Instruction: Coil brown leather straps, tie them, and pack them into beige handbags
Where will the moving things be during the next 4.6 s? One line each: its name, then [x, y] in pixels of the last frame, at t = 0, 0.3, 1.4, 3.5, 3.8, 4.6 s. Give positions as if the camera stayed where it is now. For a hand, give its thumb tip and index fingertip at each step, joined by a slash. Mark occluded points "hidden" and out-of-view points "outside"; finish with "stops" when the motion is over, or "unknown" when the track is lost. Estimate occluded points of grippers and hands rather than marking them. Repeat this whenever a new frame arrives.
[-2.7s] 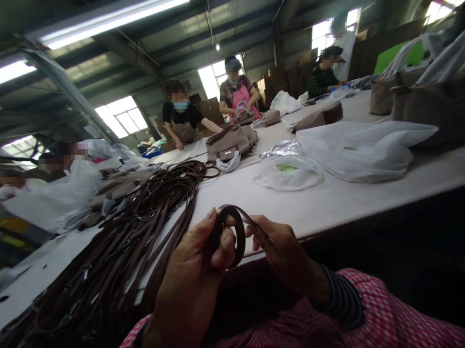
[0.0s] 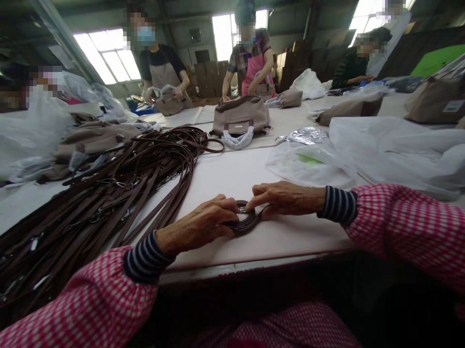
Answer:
brown leather strap: [244, 218] [236, 214] [226, 209] [208, 190] [209, 190] [212, 190]
left hand: [235, 227]/[243, 228] [233, 230]/[244, 220] [229, 227]/[233, 212] [205, 189]/[209, 190] unknown
right hand: [260, 216]/[248, 214] [245, 221]/[237, 223] [234, 220]/[228, 216] [360, 181]/[356, 190] [369, 178]/[365, 190] [218, 196]/[223, 188]

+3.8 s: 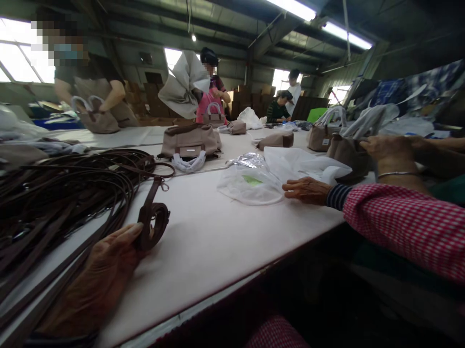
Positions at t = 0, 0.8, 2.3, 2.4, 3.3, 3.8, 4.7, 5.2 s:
brown leather strap: [152, 224] [154, 225] [173, 235] [173, 242] [168, 245] [169, 248] stops
white tie strip: hidden hidden [182, 238] [180, 236] [170, 238] [172, 240] [173, 242] [169, 242]
right hand: [293, 193]/[293, 202] [162, 231]/[169, 220] [182, 240]/[181, 246] [180, 239]/[180, 242] [171, 242]/[174, 240] [173, 237]/[175, 245] [168, 234]/[175, 244] [163, 236]/[172, 245]

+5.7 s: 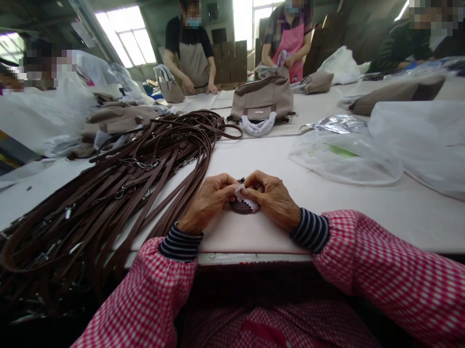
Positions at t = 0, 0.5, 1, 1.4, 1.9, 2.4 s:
brown leather strap: [243, 200] [245, 200] [243, 197] [242, 195] [242, 186] [243, 184]
white tie strip: [244, 195] [248, 196] [244, 191] [242, 188] [247, 180] [249, 186]
left hand: [244, 186]/[241, 191] [245, 184]/[243, 192] [237, 175]/[237, 179] [240, 170]/[239, 176] [247, 201]/[249, 196] [251, 203]/[250, 206]
right hand: [239, 190]/[245, 191] [242, 191]/[247, 189] [245, 197]/[250, 199] [241, 191]/[247, 192] [242, 186]/[245, 194] [244, 184]/[255, 196]

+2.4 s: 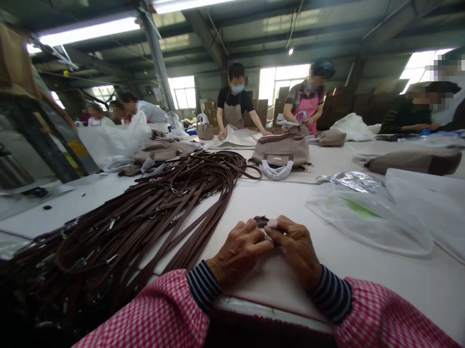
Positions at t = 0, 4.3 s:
brown leather strap: [262, 226] [279, 181]
white tie strip: [268, 229] [279, 180]
left hand: [268, 247]/[266, 250] outside
right hand: [264, 227]/[273, 240] outside

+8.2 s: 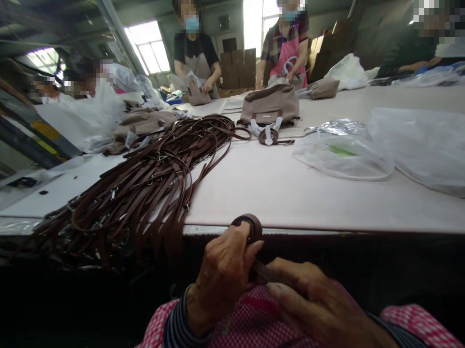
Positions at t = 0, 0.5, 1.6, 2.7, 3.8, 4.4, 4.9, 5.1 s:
brown leather strap: [248, 234] [254, 242] [252, 195] [250, 196] [256, 187] [253, 192] [251, 193] [250, 194]
left hand: [256, 243]/[258, 230] [247, 238]/[255, 259] [257, 211]/[253, 209] [243, 205]/[256, 199] [254, 197]/[262, 190] [244, 197]/[255, 192] [249, 206]/[250, 203] [246, 206]/[250, 203]
right hand: [267, 289]/[266, 303] [266, 227]/[262, 237] [270, 190]/[272, 192] [260, 196]/[255, 199] [261, 196]/[252, 197] [263, 196]/[257, 197] [264, 204]/[254, 191] [264, 205]/[254, 191]

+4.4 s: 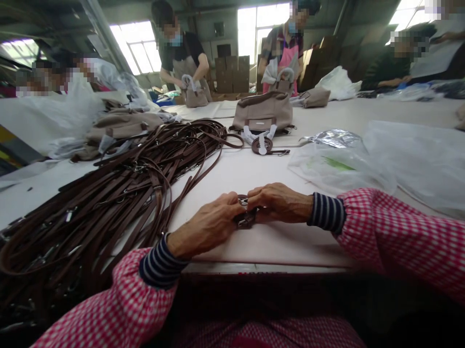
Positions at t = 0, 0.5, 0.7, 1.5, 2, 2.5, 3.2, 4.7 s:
brown leather strap: [245, 212] [242, 213] [241, 215] [238, 214] [240, 213] [231, 210] [236, 202] hidden
left hand: [234, 219]/[247, 213] [240, 230]/[242, 226] [237, 232]/[241, 227] [235, 230]/[237, 227] [232, 226]/[236, 224] [225, 226]/[232, 215] [237, 218]/[233, 211] unknown
right hand: [256, 216]/[250, 217] [257, 227]/[247, 211] [258, 229]/[245, 210] [241, 215]/[240, 219] [267, 210]/[243, 206] [252, 209]/[240, 210] [247, 208]/[240, 209] [454, 168]/[438, 173]

